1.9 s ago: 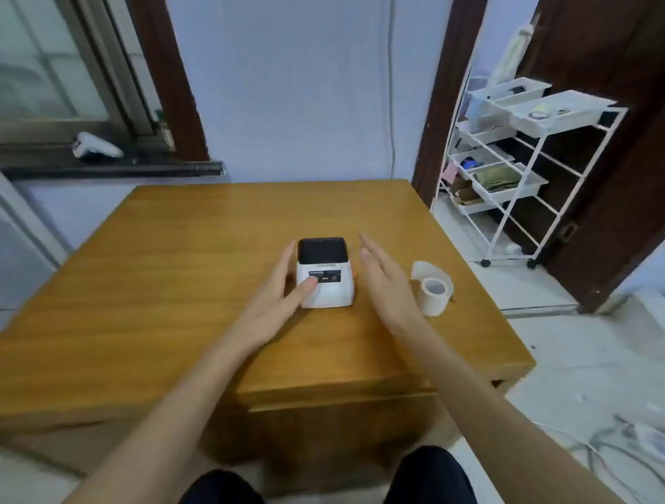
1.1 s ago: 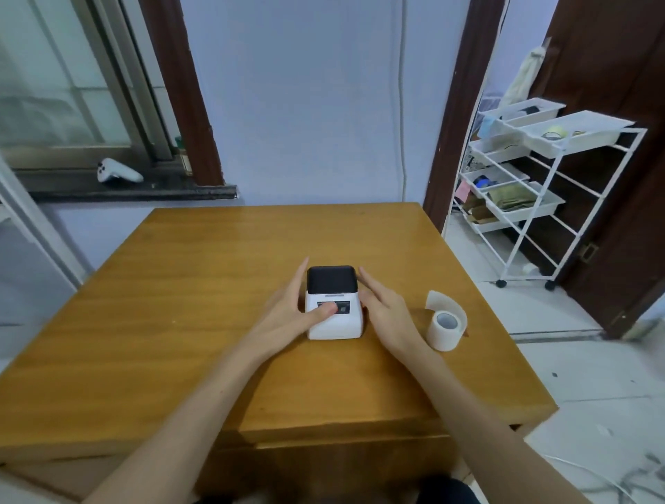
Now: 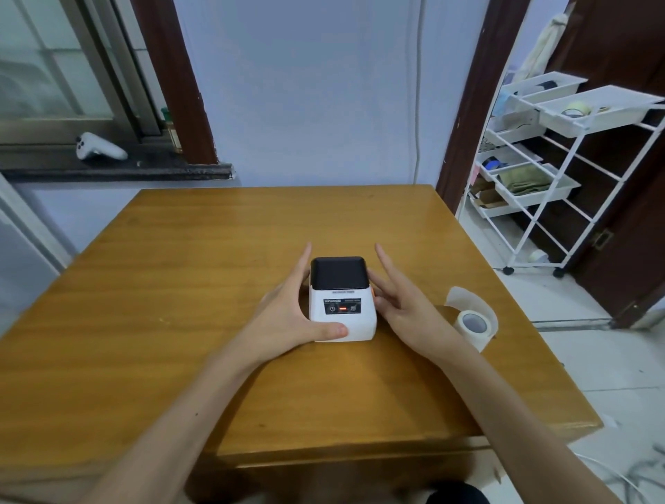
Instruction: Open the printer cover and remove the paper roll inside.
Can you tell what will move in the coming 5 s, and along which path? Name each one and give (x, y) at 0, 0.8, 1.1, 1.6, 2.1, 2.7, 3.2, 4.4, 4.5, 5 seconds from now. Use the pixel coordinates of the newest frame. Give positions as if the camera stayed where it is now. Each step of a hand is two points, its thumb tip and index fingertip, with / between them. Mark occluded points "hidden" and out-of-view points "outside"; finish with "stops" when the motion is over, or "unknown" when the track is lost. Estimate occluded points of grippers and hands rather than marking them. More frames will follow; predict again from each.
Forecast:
white label printer with black cover: (342, 299) (345, 303) (346, 305) (347, 307) (347, 307) (350, 317) (354, 341) stops
small thin white paper roll: hidden hidden (344, 293) (344, 293) (344, 293) (347, 302) (348, 322) (387, 283) (408, 278) (410, 296)
left hand: (352, 333)/(313, 238) (355, 334)/(315, 238) (352, 335)/(316, 237) (354, 339)/(314, 237) (353, 338)/(313, 238) (350, 342)/(316, 240) (350, 379)/(323, 262) (351, 374)/(325, 262) stops
right hand: (373, 299)/(375, 241) (366, 283)/(379, 239) (363, 276)/(365, 249) (368, 218)/(349, 242) (350, 267)/(344, 267) (344, 277)/(342, 283) (346, 322)/(342, 304) (389, 278)/(379, 279) (404, 273)/(400, 273) (399, 283)/(405, 269)

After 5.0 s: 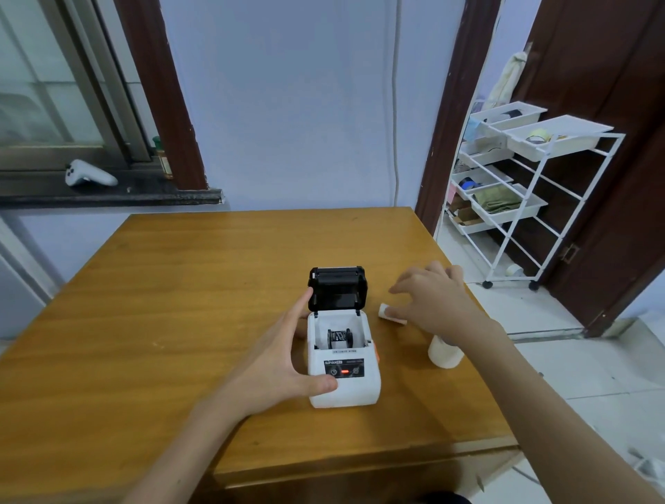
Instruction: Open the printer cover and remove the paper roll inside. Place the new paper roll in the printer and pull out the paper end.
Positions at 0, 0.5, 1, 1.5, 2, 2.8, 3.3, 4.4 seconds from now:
large white label paper roll with loose end: (446, 352) (450, 352) (440, 341) (357, 319) (347, 312) (344, 308) (348, 302) (356, 300)
left hand: (338, 386)/(313, 285) (339, 386)/(314, 283) (341, 386)/(314, 285) (339, 351)/(324, 294) (343, 340)/(330, 287) (335, 327)/(338, 301) (345, 323)/(348, 296) (333, 311)/(343, 316)
right hand: (382, 301)/(387, 288) (440, 317)/(468, 358) (426, 329)/(444, 342) (355, 320)/(350, 315) (338, 304)/(339, 320) (354, 295)/(329, 313) (355, 290)/(332, 300) (360, 292)/(342, 287)

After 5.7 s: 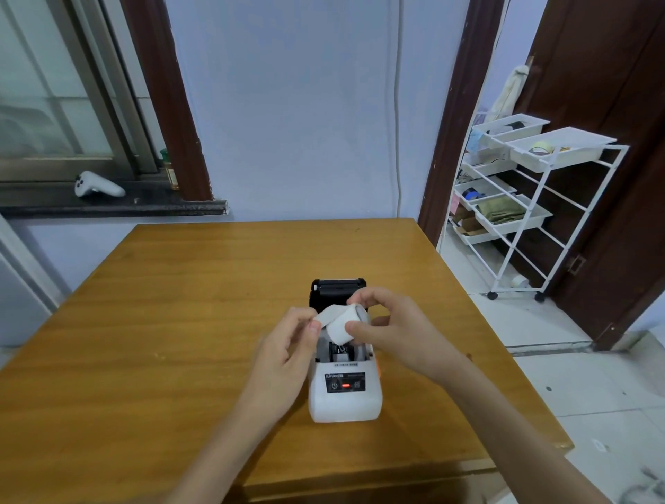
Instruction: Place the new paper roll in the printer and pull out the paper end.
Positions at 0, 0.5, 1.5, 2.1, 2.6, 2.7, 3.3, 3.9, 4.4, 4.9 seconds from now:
large white label paper roll with loose end: (346, 324) (340, 331) (343, 328) (344, 328) (342, 328) (342, 327) (343, 324) (339, 328) (337, 333) (335, 338)
right hand: (348, 327)/(347, 311) (348, 333)/(335, 306) (355, 330)/(345, 315) (354, 330)/(348, 312) (355, 330)/(346, 315) (355, 329)/(346, 316) (356, 328)/(345, 316) (351, 330)/(344, 321) (342, 344)/(343, 329) (344, 351)/(346, 335)

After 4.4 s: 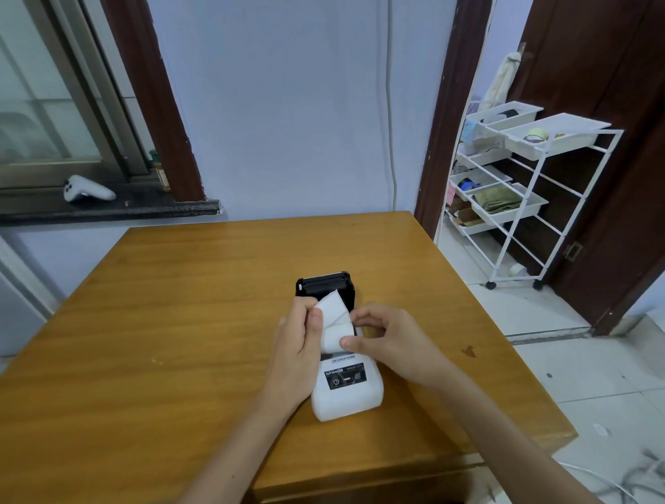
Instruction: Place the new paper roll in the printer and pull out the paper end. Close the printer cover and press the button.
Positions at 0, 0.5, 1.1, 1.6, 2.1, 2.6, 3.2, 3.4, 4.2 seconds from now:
left hand: (319, 307)/(329, 317) (321, 311)/(323, 323) (320, 321)/(323, 337) (310, 333)/(342, 353) (285, 336)/(317, 330) (303, 335)/(313, 318) (314, 330)/(329, 319) (311, 326)/(324, 311) (320, 342)/(334, 322)
right hand: (342, 341)/(342, 327) (344, 348)/(346, 333) (356, 339)/(336, 333) (385, 325)/(362, 325) (390, 309)/(375, 298) (352, 261)/(329, 260) (355, 268)/(331, 270) (359, 270)/(336, 272) (358, 268)/(335, 267)

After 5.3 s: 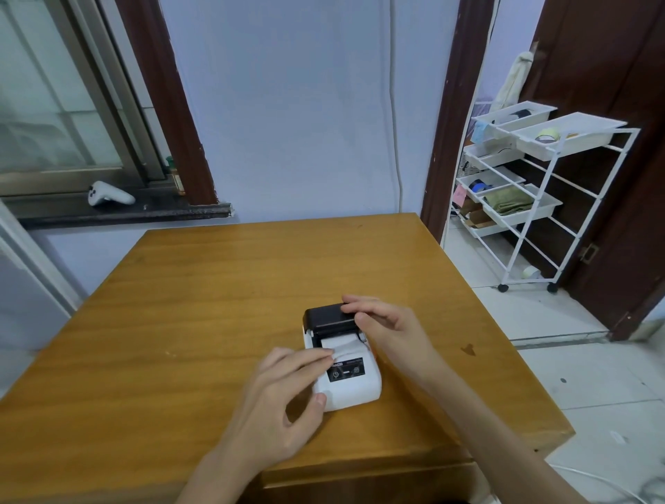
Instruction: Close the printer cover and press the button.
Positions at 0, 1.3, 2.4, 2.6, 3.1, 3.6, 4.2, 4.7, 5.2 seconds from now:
left hand: (325, 388)/(335, 359) (341, 414)/(322, 317) (341, 409)/(323, 316) (339, 402)/(315, 308) (337, 398)/(309, 305) (337, 393)/(307, 304) stops
right hand: (356, 317)/(341, 310) (356, 337)/(338, 325) (350, 348)/(345, 308) (346, 357)/(349, 305) (345, 359)/(352, 301) stops

